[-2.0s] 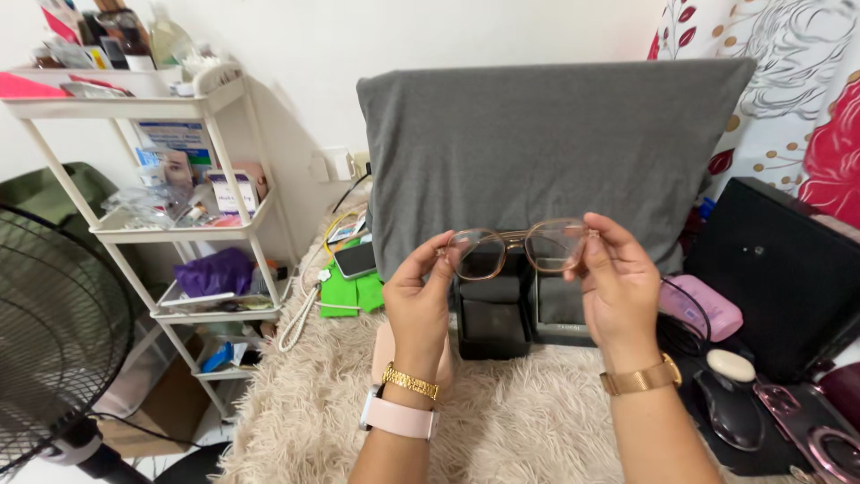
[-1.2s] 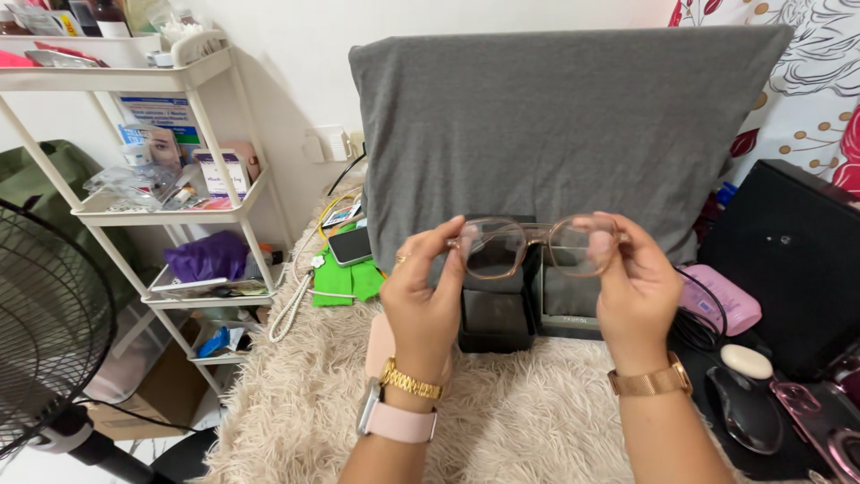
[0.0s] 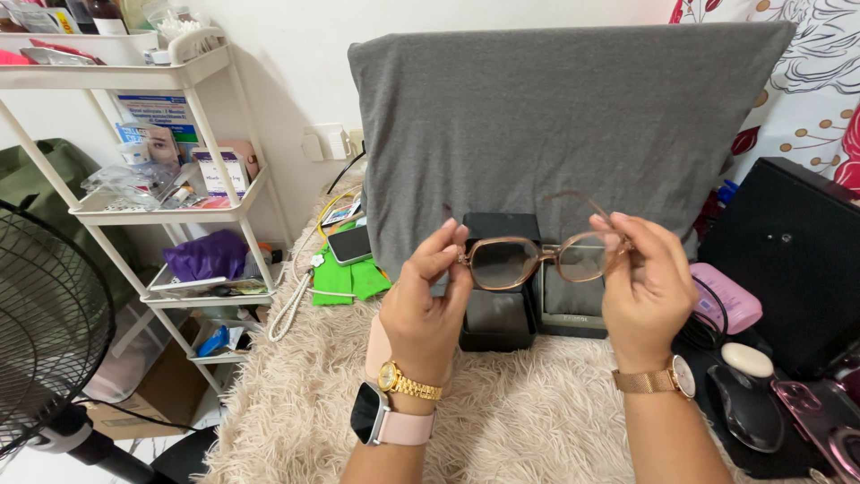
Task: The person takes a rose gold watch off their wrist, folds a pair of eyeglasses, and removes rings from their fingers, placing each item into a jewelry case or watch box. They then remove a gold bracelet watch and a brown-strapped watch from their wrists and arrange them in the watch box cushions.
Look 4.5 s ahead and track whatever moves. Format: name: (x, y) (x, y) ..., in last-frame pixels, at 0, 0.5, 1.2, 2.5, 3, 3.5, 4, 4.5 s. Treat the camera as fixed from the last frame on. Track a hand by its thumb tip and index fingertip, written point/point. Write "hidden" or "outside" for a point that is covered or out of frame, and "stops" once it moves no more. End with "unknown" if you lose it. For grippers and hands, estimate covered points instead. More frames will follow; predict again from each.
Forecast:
brown translucent eyeglasses: (548, 254) (544, 252) (538, 249) (555, 253) (546, 271) (558, 276) (550, 273) (559, 270)
left hand: (461, 255)/(451, 251) (464, 263)/(452, 257) (525, 292)/(531, 287) (481, 277)/(490, 271) (473, 264)/(469, 253) (497, 295)/(532, 267) (492, 277)/(503, 259) (483, 272)/(483, 261)
right hand: (611, 235)/(615, 219) (599, 269)/(623, 238) (571, 263)/(572, 248) (624, 264)/(629, 251) (620, 268)/(629, 250) (620, 277)/(619, 264) (620, 272)/(625, 259) (645, 264)/(646, 258)

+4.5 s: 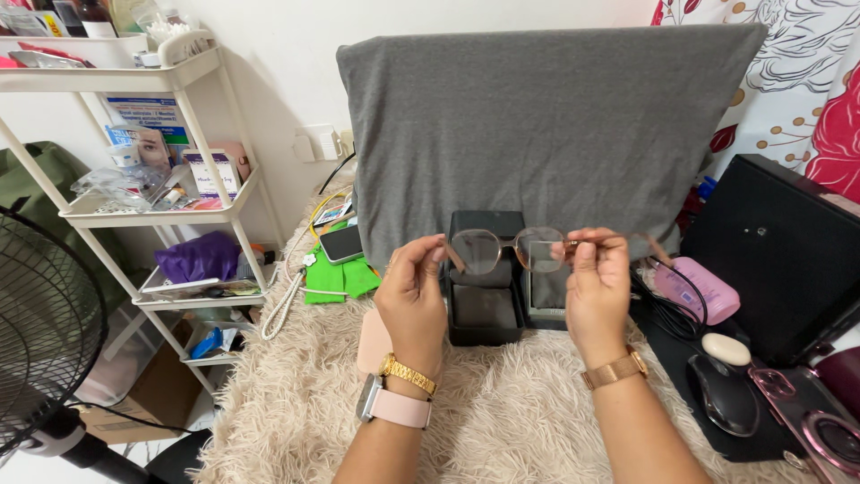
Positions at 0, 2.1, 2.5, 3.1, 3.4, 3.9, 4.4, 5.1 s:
pink jewelry case: (382, 343) (382, 343) (382, 343) (382, 343) (382, 343) (382, 343) (406, 349) (386, 334)

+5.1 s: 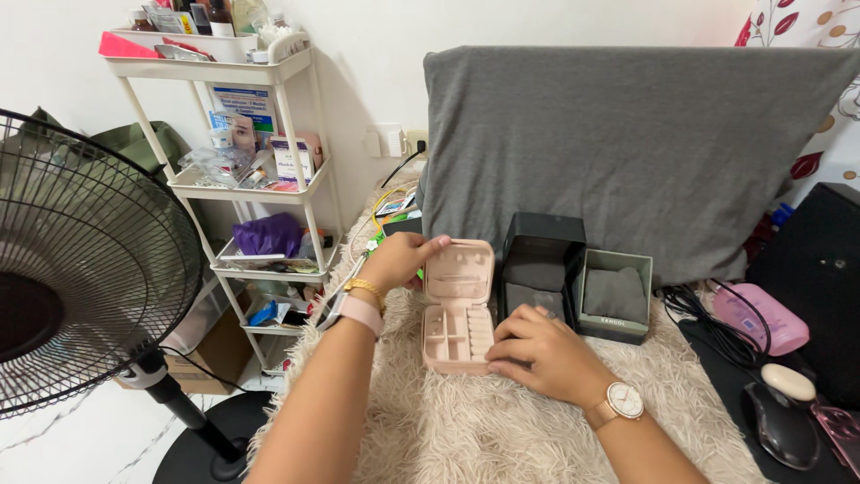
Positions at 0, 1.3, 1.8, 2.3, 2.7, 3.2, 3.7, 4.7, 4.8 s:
pink jewelry case: (458, 312) (477, 300) stops
silver ring with dark stone: hidden (568, 304) hidden hidden hidden hidden (538, 307) (499, 265) (505, 269)
left hand: (459, 233)/(438, 258) (501, 264)/(481, 225) (567, 322)/(554, 261) (569, 318)/(553, 261) (551, 307)/(540, 251) (525, 316)/(544, 299) (526, 318)/(538, 303) (500, 283)/(505, 259) (510, 283)/(512, 260)
right hand: (493, 371)/(495, 362) (652, 283)/(620, 224) (697, 284)/(628, 218) (701, 283)/(630, 220) (557, 342)/(539, 262) (501, 392)/(498, 371) (508, 386)/(538, 379) (534, 299)/(535, 299) (530, 287)/(530, 278)

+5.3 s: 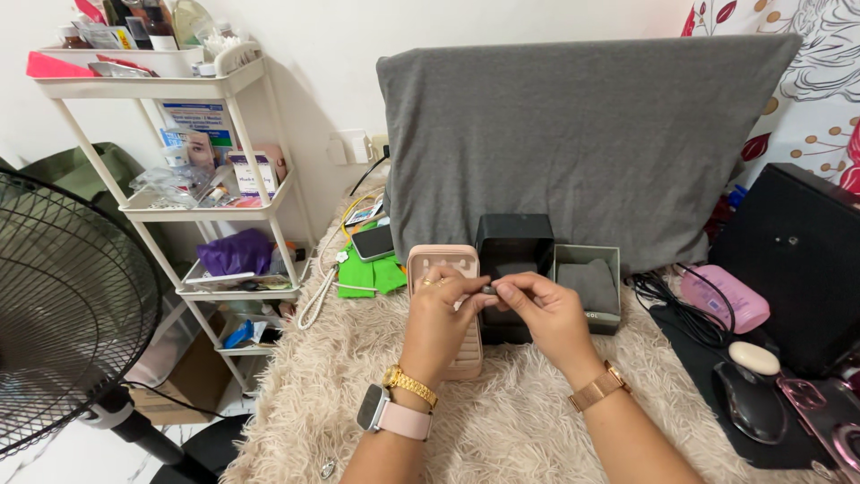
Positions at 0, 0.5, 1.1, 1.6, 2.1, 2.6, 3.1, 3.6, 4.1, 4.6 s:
silver ring with dark stone: (488, 288) (482, 299) (469, 312) hidden hidden hidden hidden (469, 324) stops
thin gold ring: hidden hidden hidden hidden hidden hidden (513, 361) (520, 373) (526, 378) (522, 370)
left hand: (491, 301)/(486, 277) (482, 313)/(475, 295) (464, 312)/(465, 311) (462, 319)/(462, 317) (462, 318)/(463, 317) (538, 364)/(526, 355) (501, 412)/(490, 407) (497, 425)/(488, 419) (509, 456)/(521, 463) (516, 459)/(534, 464)
right hand: (505, 289)/(496, 287) (493, 302)/(491, 295) (477, 318)/(477, 311) (492, 311)/(493, 303) (498, 310)/(498, 300) (556, 289)/(550, 264) (511, 352)/(503, 320) (522, 359)/(511, 336) (524, 359)/(514, 316) (511, 366)/(504, 332)

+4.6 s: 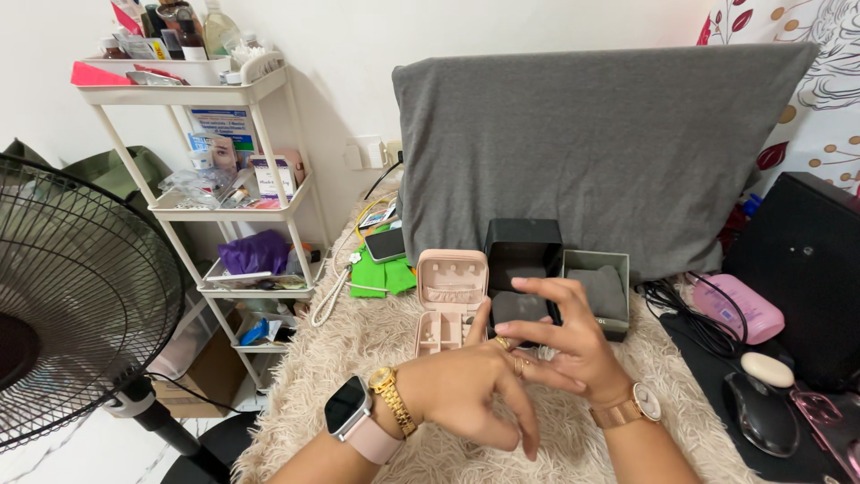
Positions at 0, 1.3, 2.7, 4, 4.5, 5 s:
thin gold ring: (519, 366) (531, 356) (525, 314) (490, 309) hidden hidden
left hand: (509, 450)/(527, 455) (493, 480)/(522, 479) (502, 377)/(529, 375) (483, 316)/(479, 308) (459, 328)/(461, 321) (460, 328)/(463, 321)
right hand: (509, 362)/(502, 328) (511, 356)/(505, 329) (524, 324)/(526, 298) (502, 318)/(502, 307) (507, 315)/(506, 304) (511, 310)/(510, 299)

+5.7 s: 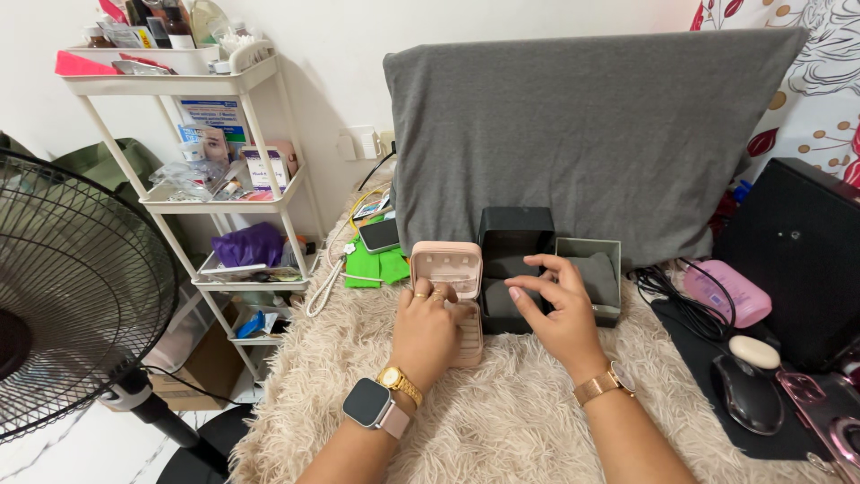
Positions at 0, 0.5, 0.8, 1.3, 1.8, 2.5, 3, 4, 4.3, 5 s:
gold band ring: hidden hidden hidden hidden hidden hidden (493, 312) (535, 294) (544, 286) (529, 296)
left hand: (454, 322)/(471, 311) (454, 328)/(468, 317) (455, 324)/(467, 314) (471, 309)/(494, 279) (491, 334)/(487, 263) (499, 347)/(487, 274) (509, 391)/(517, 377) (586, 425)/(587, 394) (598, 434)/(600, 404) (519, 296)/(525, 304)
right hand: (513, 294)/(510, 282) (512, 295)/(509, 285) (514, 294)/(509, 284) (523, 286)/(518, 273) (525, 289)/(519, 275) (530, 291)/(522, 277) (534, 304)/(527, 267) (541, 296)/(544, 271) (554, 292)/(555, 271) (539, 299)/(556, 270)

